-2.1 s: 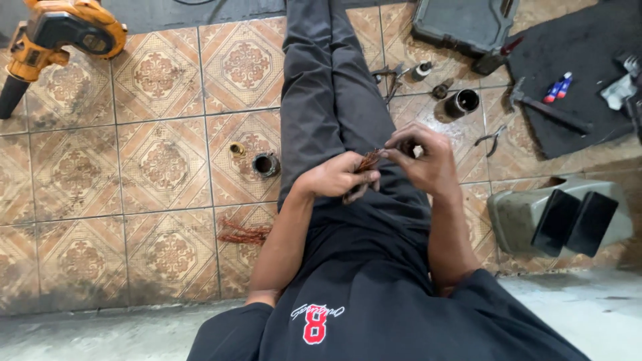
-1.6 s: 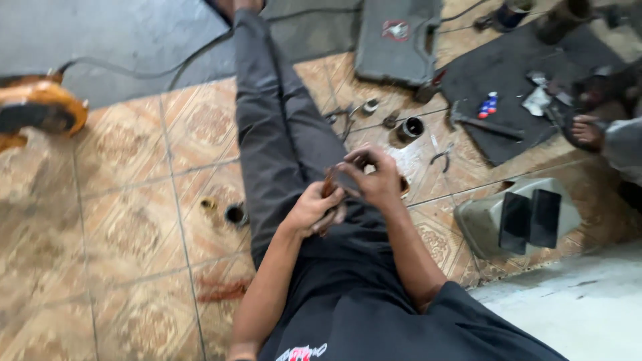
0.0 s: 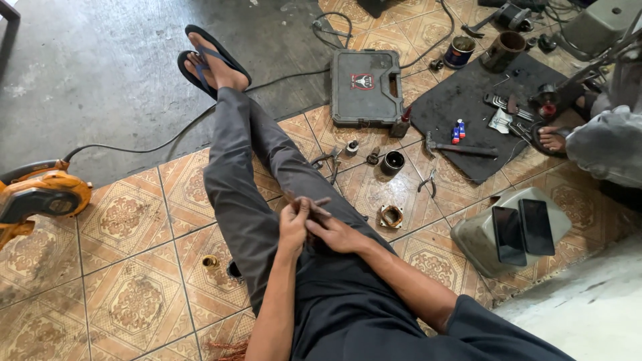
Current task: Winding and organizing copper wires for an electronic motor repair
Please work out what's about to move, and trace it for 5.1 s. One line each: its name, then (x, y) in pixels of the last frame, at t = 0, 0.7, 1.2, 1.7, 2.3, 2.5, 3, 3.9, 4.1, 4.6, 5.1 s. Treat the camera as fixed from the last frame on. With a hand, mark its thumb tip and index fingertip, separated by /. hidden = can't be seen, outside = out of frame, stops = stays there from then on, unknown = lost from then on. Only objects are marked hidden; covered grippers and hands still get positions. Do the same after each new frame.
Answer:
bundle of copper wire strands: (302, 213) (304, 214) (305, 213) (297, 218) (285, 219) (286, 218) (275, 224) (289, 213) (276, 217) (271, 223) (279, 220)
left hand: (312, 195)/(320, 208) (312, 194)/(322, 209) (315, 199)/(323, 212) (293, 196)/(303, 206) (260, 205)/(279, 218) (258, 204)/(277, 213) (244, 206)/(264, 224) (279, 198)/(293, 209) (261, 206)/(275, 215) (258, 212)/(264, 220) (261, 206)/(275, 215)
right hand: (305, 216)/(299, 213) (301, 234)/(298, 229) (307, 232)/(306, 223) (301, 219)/(306, 236) (293, 221)/(296, 230) (294, 221)/(302, 236) (290, 227)/(297, 242) (299, 217)/(302, 231) (291, 223)/(293, 236) (288, 229)/(294, 244) (297, 230)/(300, 240)

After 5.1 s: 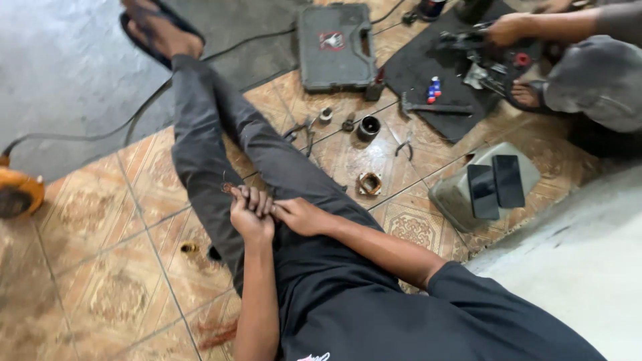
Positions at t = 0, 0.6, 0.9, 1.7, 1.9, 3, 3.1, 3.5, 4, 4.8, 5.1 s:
bundle of copper wire strands: (251, 200) (281, 211) (267, 211) (261, 194) (259, 195) (235, 214) (236, 216) (261, 210) (226, 210) (218, 222) (232, 221)
left hand: (230, 187)/(246, 195) (291, 209)/(294, 225) (275, 207)/(282, 219) (261, 184)/(282, 180) (256, 183)/(275, 184) (199, 201)/(204, 204) (204, 193)/(208, 200) (259, 193)/(269, 205) (201, 190)/(221, 195) (167, 218)/(188, 216) (181, 218)/(199, 216)
right hand: (271, 208)/(276, 218) (299, 189)/(285, 182) (299, 191)/(293, 185) (286, 201)/(285, 187) (280, 216)/(272, 193) (309, 241)/(286, 243) (305, 244)/(279, 246) (299, 230)/(285, 226) (278, 250)/(262, 228) (299, 226)/(301, 217) (286, 217)/(275, 223)

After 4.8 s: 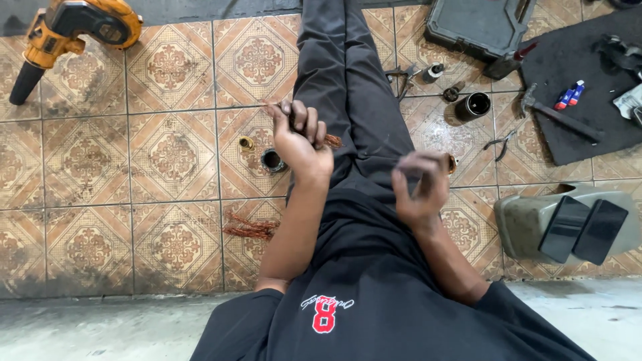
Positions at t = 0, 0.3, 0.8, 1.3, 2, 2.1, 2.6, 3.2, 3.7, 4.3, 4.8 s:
bundle of copper wire strands: (311, 131) (324, 137) (349, 132) (370, 137) (356, 132) (356, 132) (358, 145) (359, 136) (336, 135) (334, 133) (375, 143)
left hand: (267, 105)/(287, 112) (278, 111)/(297, 117) (334, 99)/(349, 114) (372, 113)/(389, 124) (358, 113)/(371, 133) (361, 112)/(371, 133) (368, 123)/(372, 147) (369, 123)/(378, 128) (327, 108)/(344, 125) (338, 100)/(342, 118) (389, 138)/(391, 146)
right hand: (391, 173)/(397, 165) (376, 158)/(362, 158) (406, 151)/(392, 152) (399, 151)/(395, 149) (368, 157)/(375, 153) (378, 152)/(389, 145) (400, 132)/(396, 131) (381, 140)/(380, 119) (373, 154)/(381, 149) (389, 182)/(379, 177) (377, 169)/(406, 161)

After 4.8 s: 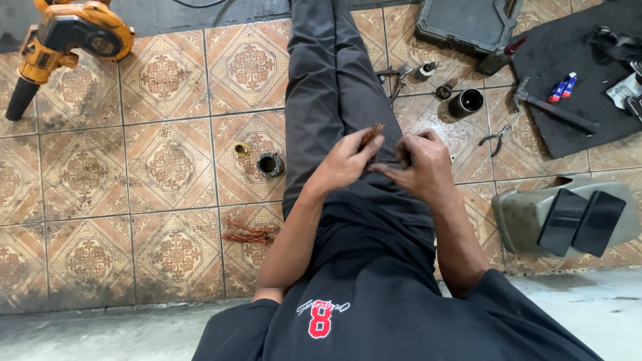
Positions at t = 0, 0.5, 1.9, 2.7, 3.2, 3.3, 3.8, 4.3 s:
bundle of copper wire strands: (368, 142) (369, 151) (340, 129) (317, 140) (368, 147) (369, 149) (360, 150) (339, 132)
left hand: (382, 137)/(384, 145) (385, 151)/(380, 161) (338, 111)/(350, 113) (284, 115)/(296, 114) (381, 134)/(382, 146) (383, 139)/(384, 157) (390, 166)/(379, 162) (354, 116)/(363, 117)
right hand: (371, 168)/(399, 160) (393, 156)/(399, 139) (366, 154)/(360, 143) (364, 199)/(357, 193) (364, 176)/(380, 166) (366, 170)/(385, 164) (383, 174)/(381, 161) (352, 180)/(351, 176)

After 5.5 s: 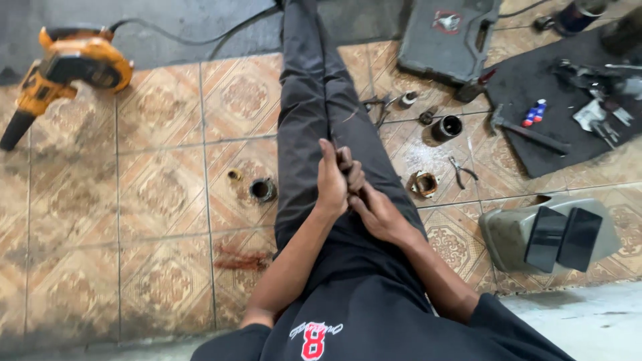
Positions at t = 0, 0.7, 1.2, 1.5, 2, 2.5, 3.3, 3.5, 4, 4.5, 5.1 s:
bundle of copper wire strands: (348, 178) (355, 166) (341, 161) (334, 163) (329, 162) (336, 156) (315, 169) (312, 159) (325, 153) (329, 156) (315, 162)
left hand: (320, 141)/(344, 169) (328, 147)/(361, 162) (311, 138)/(337, 154) (308, 134)/(322, 145) (294, 137)/(315, 159) (307, 139)/(340, 136) (312, 157)/(317, 180) (304, 145)/(319, 167) (317, 137)/(342, 147) (323, 132)/(338, 149) (277, 139)/(297, 144)
right hand: (351, 197)/(348, 178) (358, 182)/(361, 183) (353, 168)/(354, 186) (349, 168)/(348, 182) (345, 167)/(347, 185) (355, 164)/(353, 185) (351, 143)/(344, 129) (345, 155)/(339, 146) (365, 158)/(355, 139) (345, 170)/(341, 162) (345, 183)/(350, 168)

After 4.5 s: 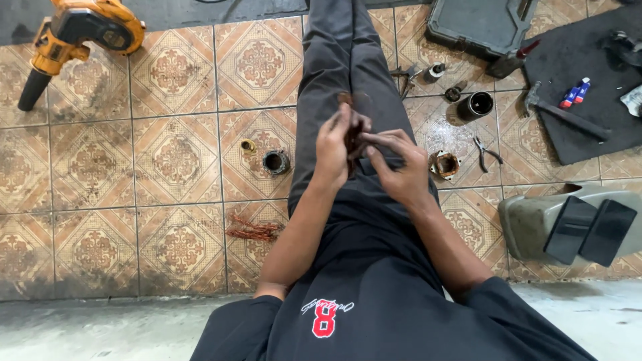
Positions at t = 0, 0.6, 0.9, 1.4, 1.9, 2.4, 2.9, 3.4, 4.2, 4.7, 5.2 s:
bundle of copper wire strands: (350, 130) (335, 136) (338, 134) (342, 136) (339, 135) (336, 130) (339, 129) (341, 131) (342, 129) (341, 132) (320, 132)
left hand: (346, 103)/(361, 124) (295, 110)/(316, 116) (297, 119)/(320, 123) (304, 120)/(328, 125) (305, 119)/(328, 126) (308, 114)/(333, 124) (313, 114)/(338, 127) (317, 115)/(342, 130) (321, 109)/(355, 113) (317, 109)/(340, 125) (291, 104)/(309, 117)
right hand: (368, 146)/(364, 137) (366, 160)/(372, 145) (364, 157)/(370, 137) (382, 145)/(373, 139) (377, 142)/(372, 138) (358, 150)/(364, 145) (360, 153)/(361, 149) (358, 155)/(369, 152) (382, 146)/(380, 134) (368, 157)/(367, 155) (359, 188)/(350, 179)

